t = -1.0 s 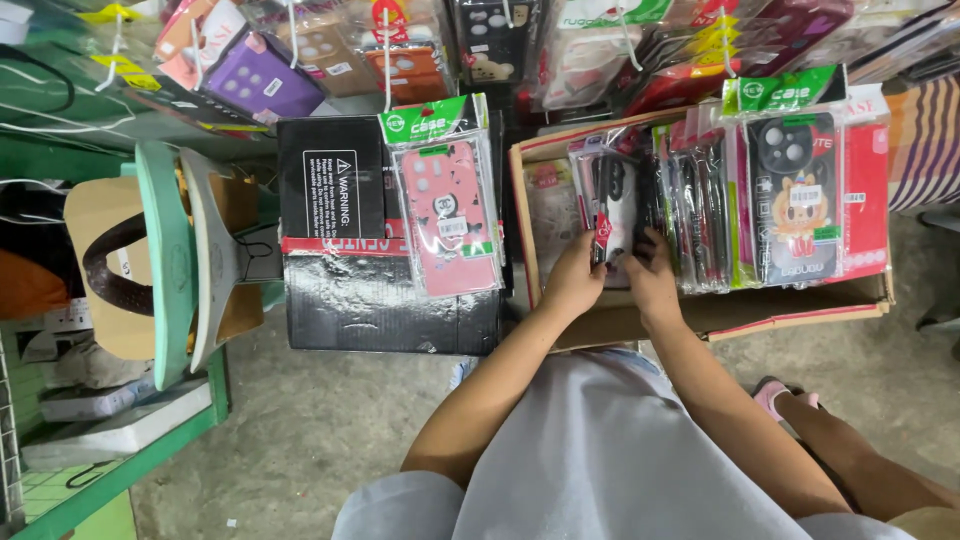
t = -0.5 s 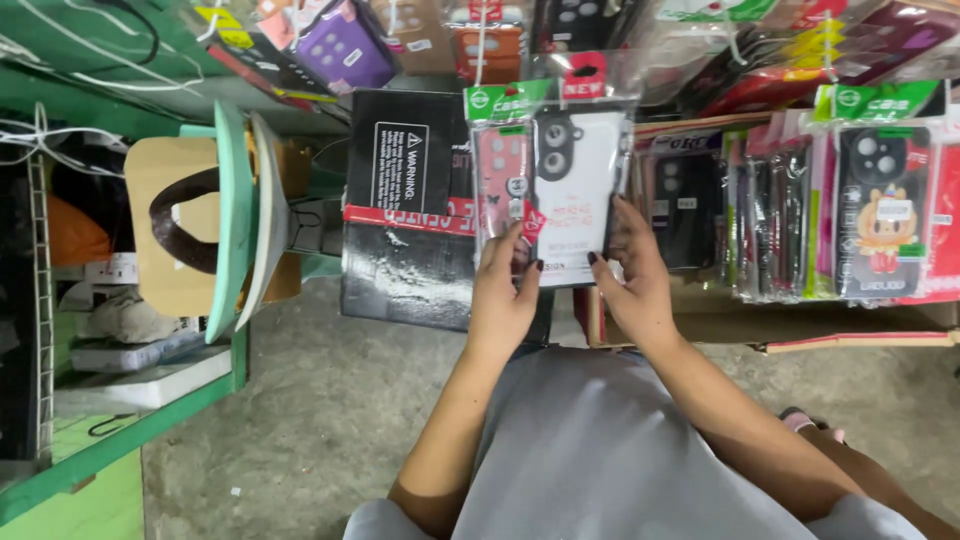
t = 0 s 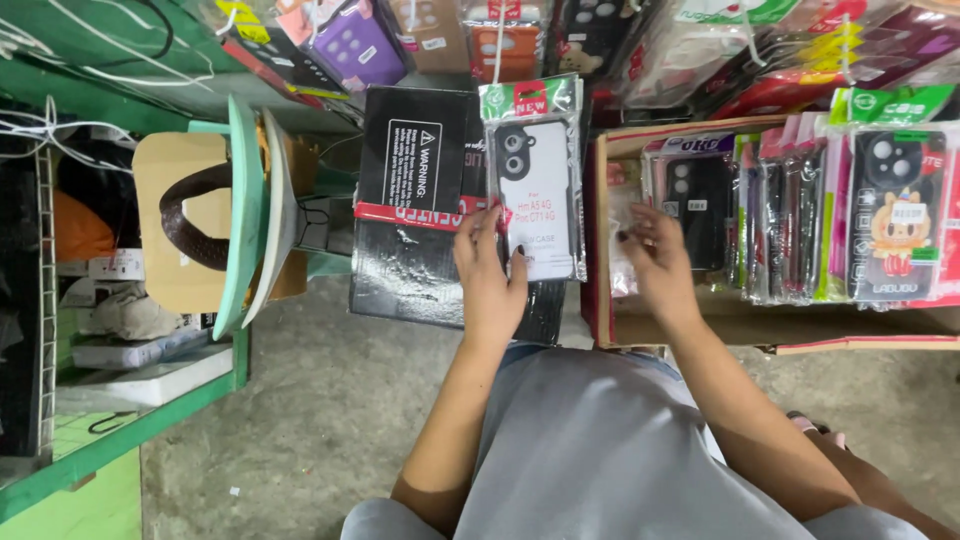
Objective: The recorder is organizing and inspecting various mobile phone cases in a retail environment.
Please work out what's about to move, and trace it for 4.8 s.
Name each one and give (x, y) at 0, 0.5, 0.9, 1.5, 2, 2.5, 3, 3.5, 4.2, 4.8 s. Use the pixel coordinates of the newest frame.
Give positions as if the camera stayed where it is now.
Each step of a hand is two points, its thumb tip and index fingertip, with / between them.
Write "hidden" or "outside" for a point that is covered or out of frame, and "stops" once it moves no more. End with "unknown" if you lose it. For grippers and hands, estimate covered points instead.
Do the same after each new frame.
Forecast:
black phone case in purple UKC packet: (694, 207) (692, 198) (673, 207) (647, 196) (594, 189) (548, 193) (435, 252) stops
plain pink phone case in magenta packet: hidden hidden hidden (691, 204) (691, 204) (691, 204) (691, 204) (691, 204) (664, 203) (672, 194)
stack of packaged cases with pink butterfly case in front: (492, 108) (492, 108) (492, 108) (492, 108) (492, 108) (492, 108) (492, 108) (536, 196) stops
left hand: (519, 255)/(495, 206) (670, 278)/(670, 239) (650, 254)/(645, 234) (648, 256)/(632, 222) (566, 253)/(543, 219) (534, 254)/(502, 208) (428, 293)/(407, 267) (489, 268)/(473, 238) (645, 251)/(642, 233) (635, 271)/(621, 251)
right hand: (623, 246)/(634, 208) (674, 256)/(704, 224) (671, 261)/(696, 230) (670, 276)/(681, 239) (598, 282)/(648, 203) (568, 280)/(595, 211) (486, 324)/(478, 258) (581, 292)/(563, 267) (649, 275)/(675, 239) (671, 276)/(700, 233)

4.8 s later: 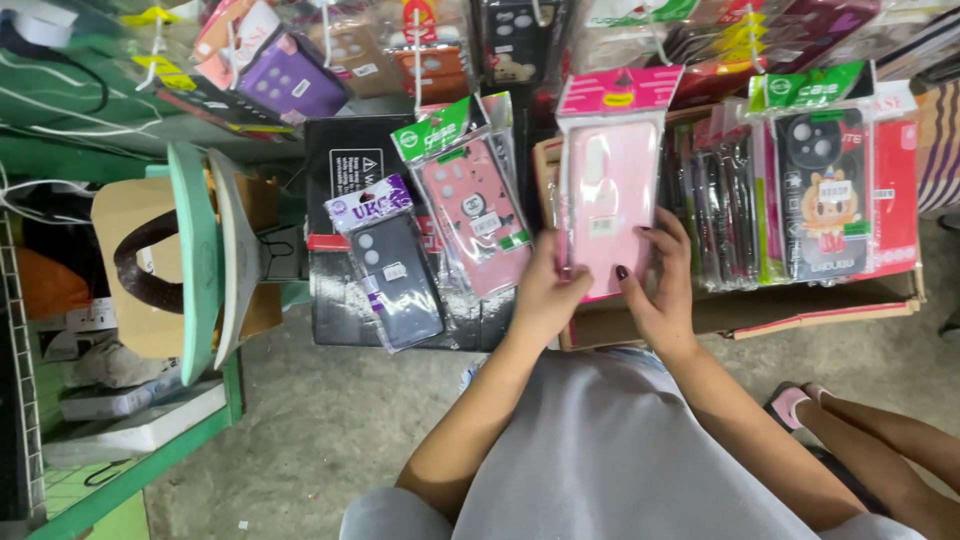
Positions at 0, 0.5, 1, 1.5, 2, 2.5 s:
plain pink phone case in magenta packet: (610, 195) (393, 263) (382, 264) stops
stack of packaged cases with pink butterfly case in front: (474, 206) (474, 206) (490, 205) (509, 198) (500, 241) (521, 190)
left hand: (589, 273)/(575, 254) (397, 301)/(376, 280) (482, 240)/(441, 204) (507, 221)/(474, 187) (507, 270)/(475, 198) (514, 238)/(522, 208)
right hand: (620, 274)/(641, 231) (463, 337)/(442, 294) (538, 230)/(555, 177) (530, 238)/(548, 192) (516, 278)/(550, 200) (604, 224)/(590, 185)

